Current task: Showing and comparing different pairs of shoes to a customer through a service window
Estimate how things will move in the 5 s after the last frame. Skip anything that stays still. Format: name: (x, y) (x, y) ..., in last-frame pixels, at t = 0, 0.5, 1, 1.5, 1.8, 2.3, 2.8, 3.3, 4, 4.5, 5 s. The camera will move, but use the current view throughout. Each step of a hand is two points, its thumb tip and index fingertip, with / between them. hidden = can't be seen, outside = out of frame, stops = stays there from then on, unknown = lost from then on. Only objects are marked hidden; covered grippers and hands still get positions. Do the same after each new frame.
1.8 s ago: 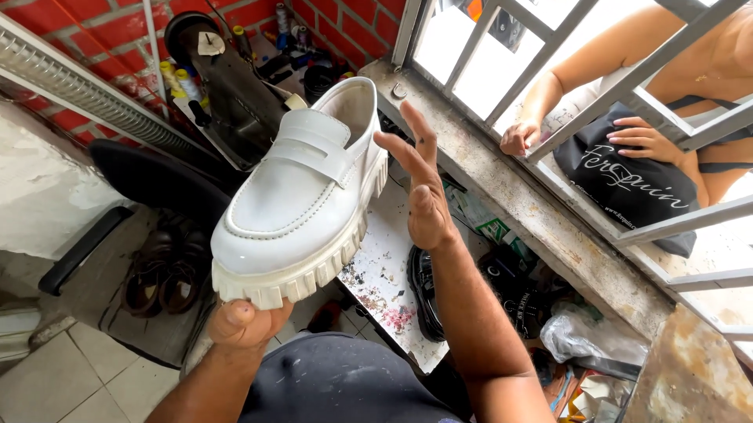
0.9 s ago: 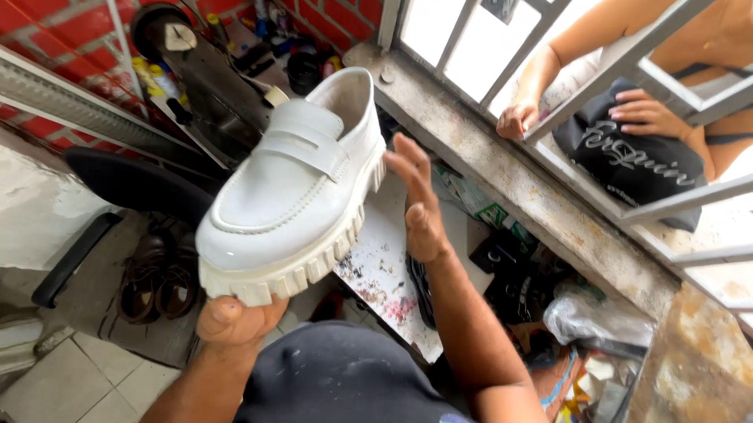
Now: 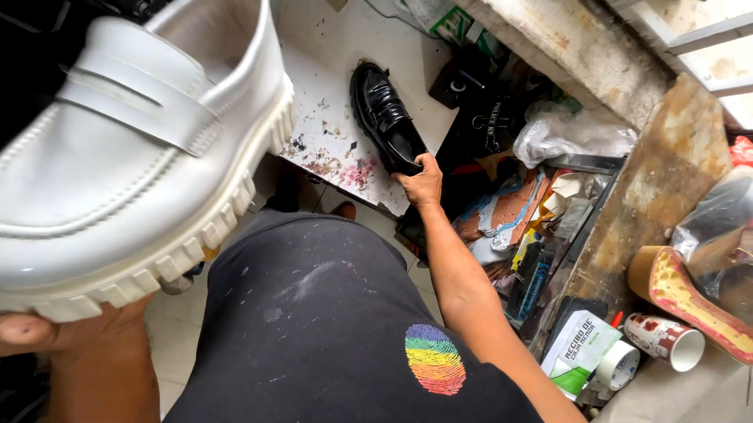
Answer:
white chunky-sole loafer: (141, 159) (289, 99) outside outside outside outside outside outside outside outside outside
black patent loafer: (387, 118) (693, 67) hidden outside outside outside outside outside outside outside outside
left hand: outside (175, 223)/(153, 97) (368, 63)/outside outside (416, 37)/outside (458, 49)/(462, 36) (477, 31)/(453, 15) (475, 30)/(445, 15) (472, 36)/(439, 18) (470, 42)/(434, 22) (473, 36)/(437, 17)
right hand: (394, 172)/(415, 162) (533, 150)/(574, 129) (573, 85)/(577, 89) (513, 49)/(518, 78) (507, 55)/(508, 75) (463, 79)/(506, 69) (486, 89)/(507, 67) (560, 55)/(554, 34) outside outside outside

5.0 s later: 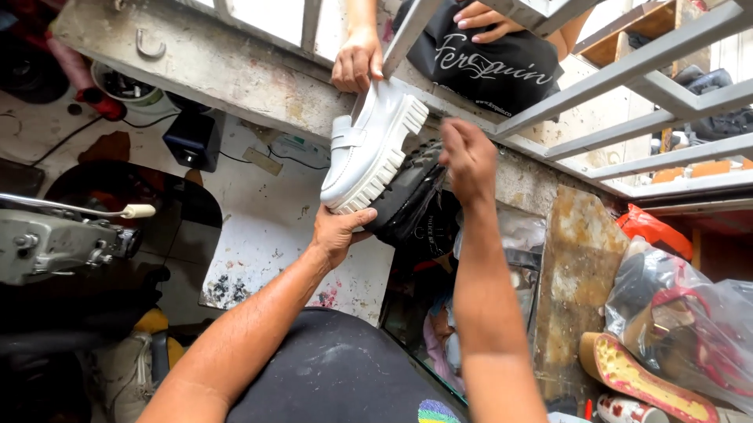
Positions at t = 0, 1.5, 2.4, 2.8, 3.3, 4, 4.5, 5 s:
white chunky-sole loafer: (371, 146) (308, 192) (309, 220) (327, 227) (352, 221) (363, 233) (378, 248) (369, 257)
black patent loafer: (409, 194) (438, 173) (470, 177) stops
left hand: (379, 211)/(350, 192) (310, 257)/(279, 212) (291, 308)/(257, 248) (300, 300)/(276, 239) (302, 295)/(304, 222) (302, 301)/(309, 244) (301, 305)/(314, 223) (286, 311)/(300, 224)
right hand: (442, 129)/(436, 134) (452, 209)/(457, 205) (380, 248)/(381, 215) (354, 234)/(359, 199) (411, 236)/(475, 154) (464, 247)/(464, 206) (465, 274)/(479, 230) (437, 282)/(463, 233)

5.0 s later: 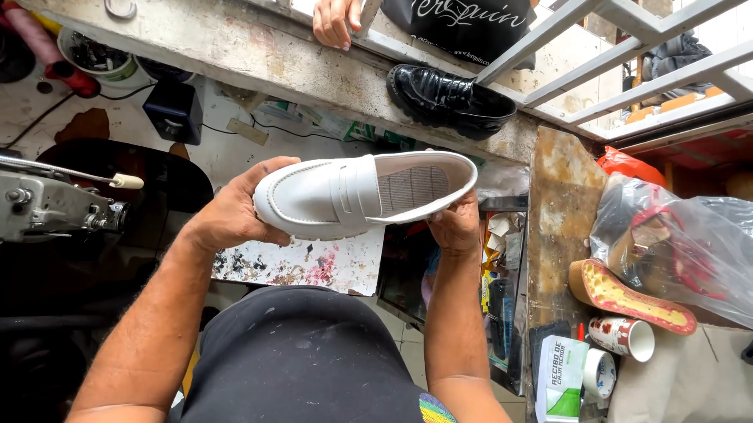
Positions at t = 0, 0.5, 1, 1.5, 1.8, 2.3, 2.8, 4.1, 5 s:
white chunky-sole loafer: (365, 194) (357, 173) (337, 160) (342, 172) (330, 186) (345, 168) (349, 159) (278, 133) (305, 143)
left hand: (289, 248)/(294, 164) (303, 212)/(288, 141) (298, 191)/(293, 150) (300, 194)/(297, 150) (280, 203)/(286, 160) (290, 184)/(291, 144) (300, 181)/(295, 150) (245, 169)/(239, 134) (302, 184)/(241, 120)
right hand: (431, 216)/(452, 165) (428, 205)/(444, 172) (412, 245)/(500, 156) (459, 178)/(507, 172) (382, 231)/(407, 187) (407, 189)/(416, 174) (411, 170)/(415, 155) (470, 119)/(507, 94) (364, 155)/(378, 128)

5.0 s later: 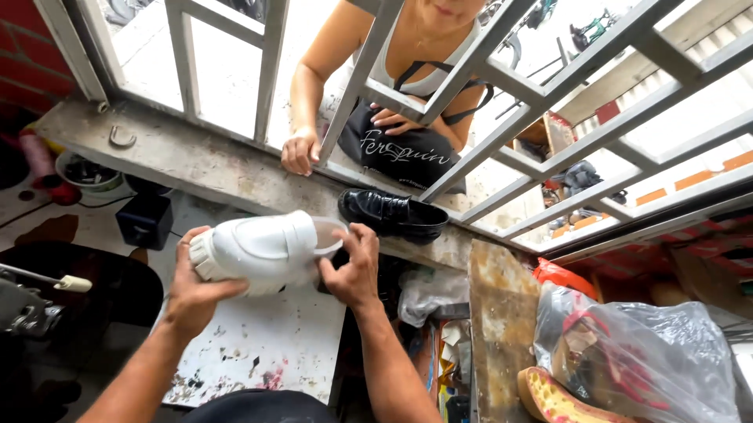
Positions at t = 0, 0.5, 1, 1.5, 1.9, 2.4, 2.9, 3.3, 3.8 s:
white chunky-sole loafer: (265, 249) (269, 304) (266, 322) (278, 323) (294, 319) stops
left hand: (257, 285)/(211, 228) (234, 282)/(258, 254) (240, 292)/(261, 273) (251, 290)/(273, 274) (278, 289)/(293, 257) (274, 291)/(294, 265) (276, 287)/(291, 264) (277, 282)/(293, 268) (276, 278)/(286, 264)
right hand: (319, 261)/(331, 238) (294, 326)/(300, 301) (307, 355)/(307, 353) (324, 382)/(324, 385) (309, 393)/(327, 376) (318, 406)/(322, 387) (326, 412)/(327, 377) (321, 410)/(329, 377) (314, 404)/(329, 377)

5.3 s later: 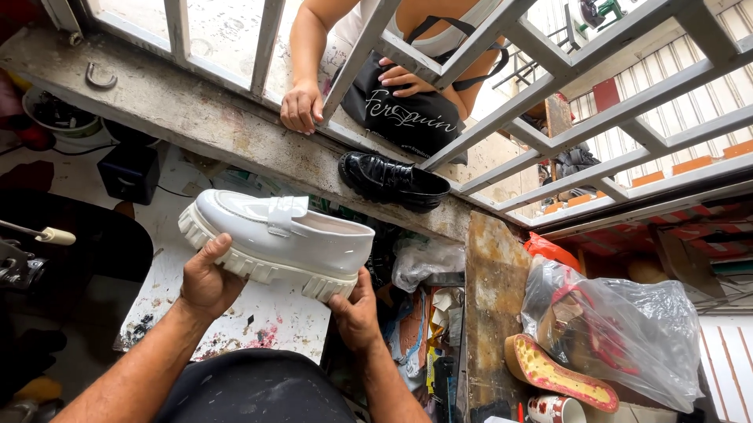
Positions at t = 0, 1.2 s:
white chunky-sole loafer: (278, 243) (292, 225)
left hand: (226, 237)/(239, 208) (234, 255)/(236, 225)
right hand: (334, 298)/(345, 262) (353, 248)/(353, 213)

